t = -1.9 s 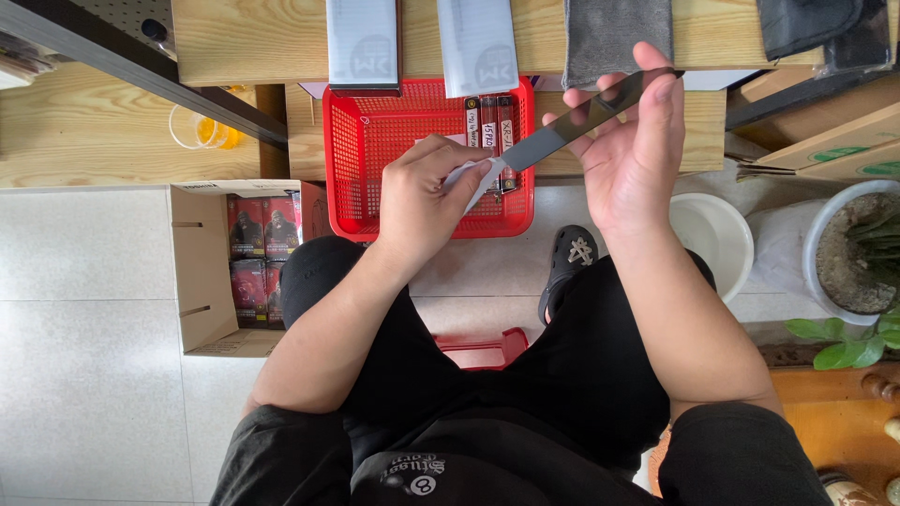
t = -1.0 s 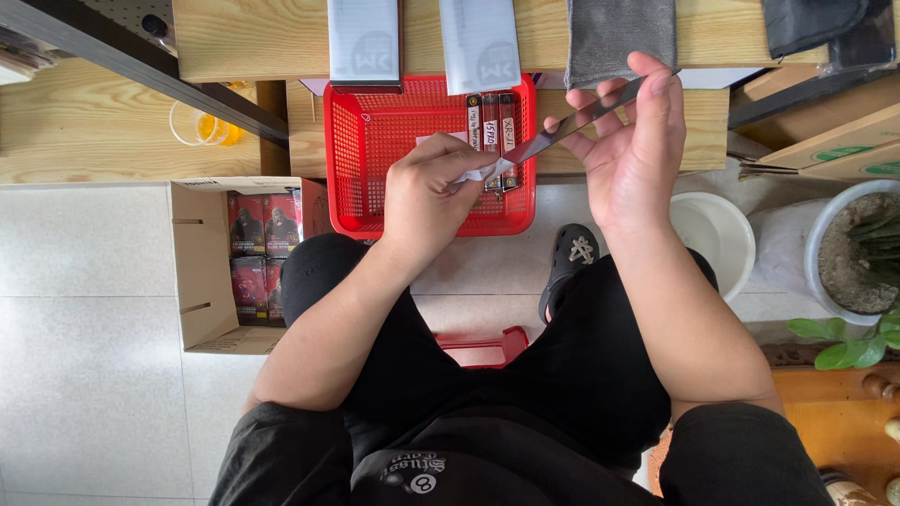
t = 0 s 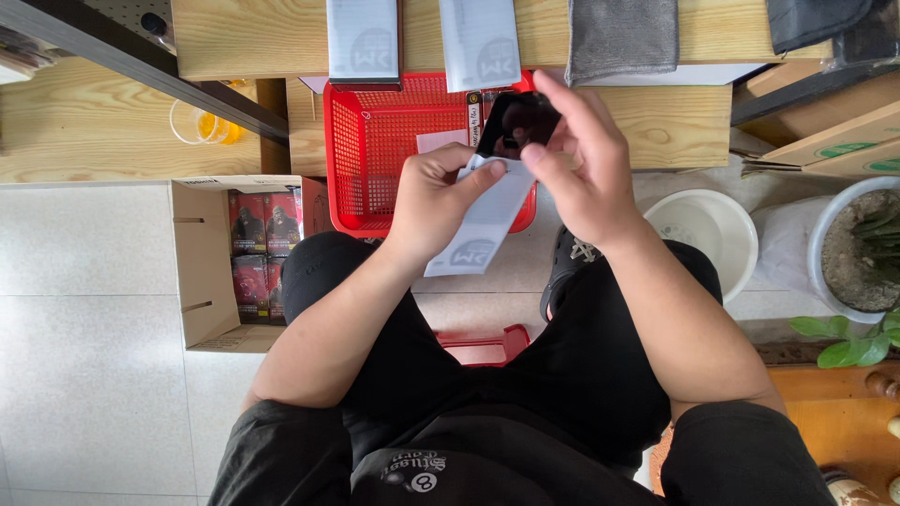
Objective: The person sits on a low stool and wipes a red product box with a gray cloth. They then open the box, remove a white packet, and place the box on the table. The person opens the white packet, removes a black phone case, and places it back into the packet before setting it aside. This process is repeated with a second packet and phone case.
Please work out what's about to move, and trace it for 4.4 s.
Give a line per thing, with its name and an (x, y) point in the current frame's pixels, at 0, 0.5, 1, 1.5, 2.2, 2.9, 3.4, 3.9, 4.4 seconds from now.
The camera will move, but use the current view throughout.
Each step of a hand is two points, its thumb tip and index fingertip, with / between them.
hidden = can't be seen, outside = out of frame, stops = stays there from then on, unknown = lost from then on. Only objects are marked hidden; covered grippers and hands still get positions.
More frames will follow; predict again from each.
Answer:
white paper packet with gray logo: (481, 218) (487, 219) (484, 219) (491, 212) (480, 198) (454, 168) (478, 149) (518, 183) (493, 200)
flat glossy black phone cover: (515, 129) (499, 140) hidden hidden hidden hidden hidden hidden hidden
left hand: (501, 165)/(496, 180) (500, 156)/(500, 165) (500, 154)/(499, 163) (509, 174)/(502, 161) (492, 161)/(491, 148) (429, 113)/(425, 125) (450, 130)/(447, 145) (504, 165)/(480, 176) (482, 143)/(476, 178)
right hand: (530, 146)/(540, 78) (504, 184)/(505, 124) (509, 183)/(504, 149) (517, 168)/(511, 146) (505, 167)/(501, 144) (452, 239)/(443, 228) (458, 218)/(441, 200) (536, 121)/(538, 156) (534, 117)/(533, 159)

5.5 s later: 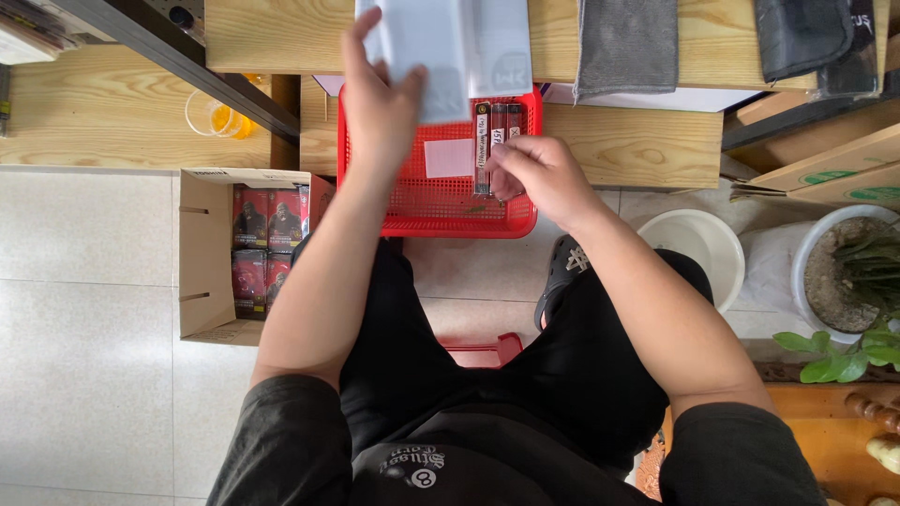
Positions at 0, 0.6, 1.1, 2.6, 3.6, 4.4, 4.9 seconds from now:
white paper packet with gray logo: (419, 49) (393, 26) (392, 23) (403, 42) stops
white paper packet with gray logo: (498, 38) (494, 39) (495, 40) (706, 141) (531, 162) (507, 191) (554, 256)
flat glossy black phone cover with wing emblem: hidden hidden hidden hidden (531, 64) (509, 83) (575, 158)
left hand: (417, 72)/(380, 19) (386, 46)/(379, 22) (427, 60)/(378, 21) (700, 108)/(765, 126) (504, 146)/(553, 140) (499, 138)/(542, 149) (531, 215)/(587, 223)
right hand: (496, 151)/(485, 171) (520, 68)/(526, 94) (519, 77)/(522, 99) (672, 231)/(658, 233) (509, 211)/(502, 204) (578, 153)/(556, 148) (626, 171)/(561, 125)

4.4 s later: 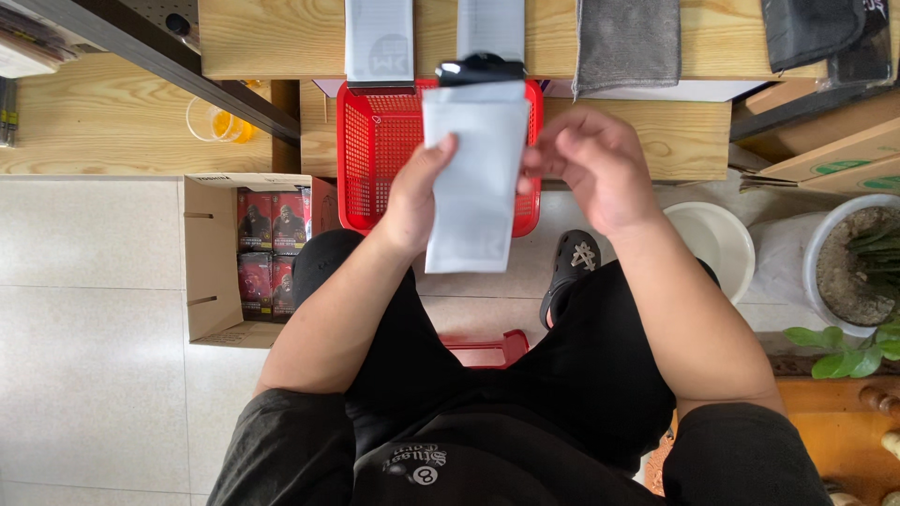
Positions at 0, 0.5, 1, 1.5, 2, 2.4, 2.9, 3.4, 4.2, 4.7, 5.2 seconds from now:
white paper packet with gray logo: (474, 179) (523, 244) (532, 249) (535, 250) (543, 245) (518, 242) (484, 188) (453, 162) (480, 179) (446, 154) (482, 183)
flat glossy black phone cover with wing emblem: (481, 69) (553, 144) (576, 141) (578, 143) (648, 104) (530, 190) (493, 188) (464, 164) (484, 181) (454, 155) (486, 186)
left hand: (471, 125)/(519, 136) (510, 203)/(570, 210) (525, 221)/(592, 220) (530, 223)/(594, 217) (543, 209)/(587, 211) (496, 165)/(555, 182) (456, 138)/(528, 143) (424, 116)/(488, 113) (461, 137)/(506, 132) (405, 106)/(479, 112) (453, 133)/(517, 154)
right hand: (558, 139)/(538, 135) (603, 156)/(539, 110) (631, 127)/(568, 89) (640, 112)/(575, 86) (756, 27)/(676, 21) (586, 102)/(533, 107) (542, 164)/(520, 96) (483, 233)/(447, 165) (522, 186)/(494, 115) (460, 277)/(429, 209) (506, 211)/(474, 140)

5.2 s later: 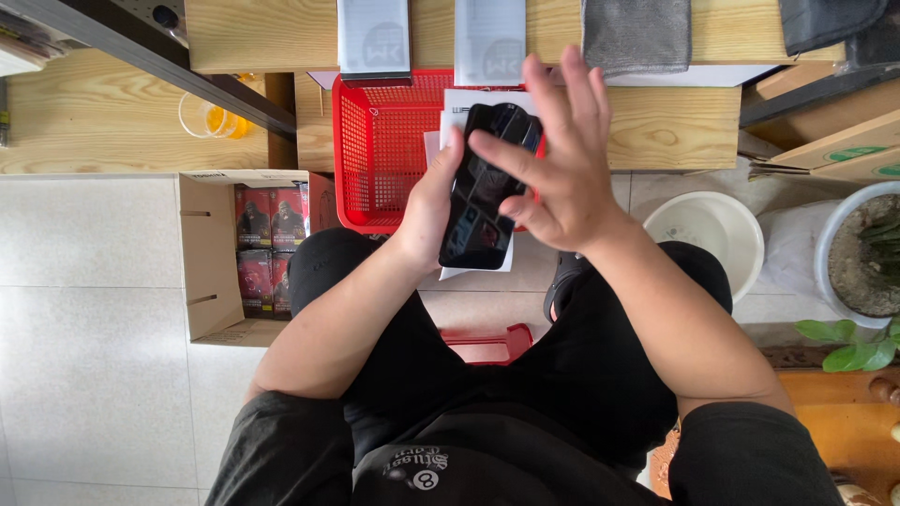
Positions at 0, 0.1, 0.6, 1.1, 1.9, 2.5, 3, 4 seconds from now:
white paper packet with gray logo: (485, 183) (491, 187) (447, 157) (471, 174) (483, 191) (465, 174) (392, 124) (397, 131)
flat glossy black phone cover with wing emblem: (489, 186) (491, 191) (455, 152) (475, 174) (494, 194) (475, 175) (402, 130) (408, 122)
left hand: (454, 131)/(522, 152) (462, 132)/(530, 159) (405, 98)/(486, 111) (436, 121)/(506, 111) (471, 148)/(531, 165) (431, 122)/(491, 118) (334, 89)/(434, 66) (331, 85)/(406, 59)
right hand: (511, 213)/(477, 138) (526, 200)/(490, 122) (475, 290)/(437, 215) (480, 246)/(438, 178) (539, 182)/(520, 89) (523, 187)/(515, 78) (494, 236)/(455, 153) (486, 255)/(449, 191)

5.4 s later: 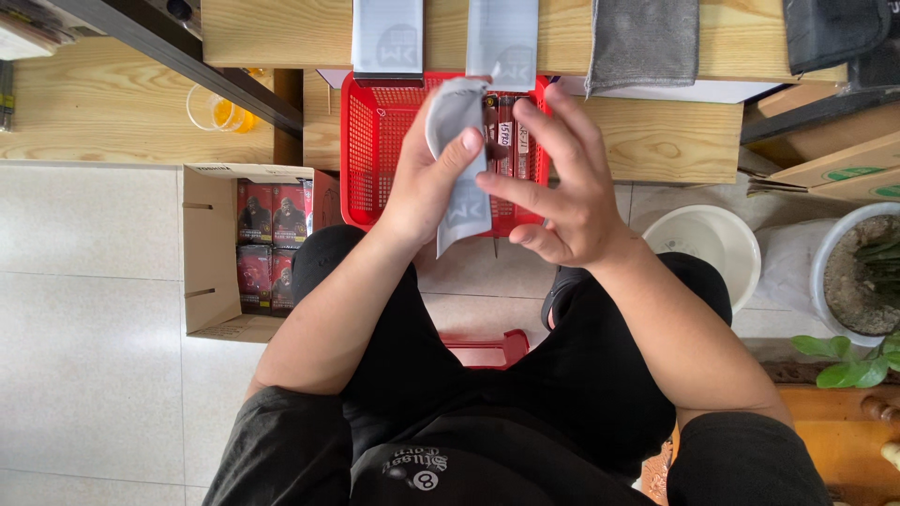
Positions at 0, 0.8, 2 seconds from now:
white paper packet with gray logo: (461, 164) (492, 139) (476, 148)
flat glossy black phone cover with wing emblem: (494, 211) (513, 168) (582, 153)
left hand: (476, 134)/(483, 84) (541, 194)/(503, 88) (484, 139)/(487, 114)
right hand: (522, 242)/(478, 178) (528, 159)/(516, 101) (650, 122)/(543, 111)

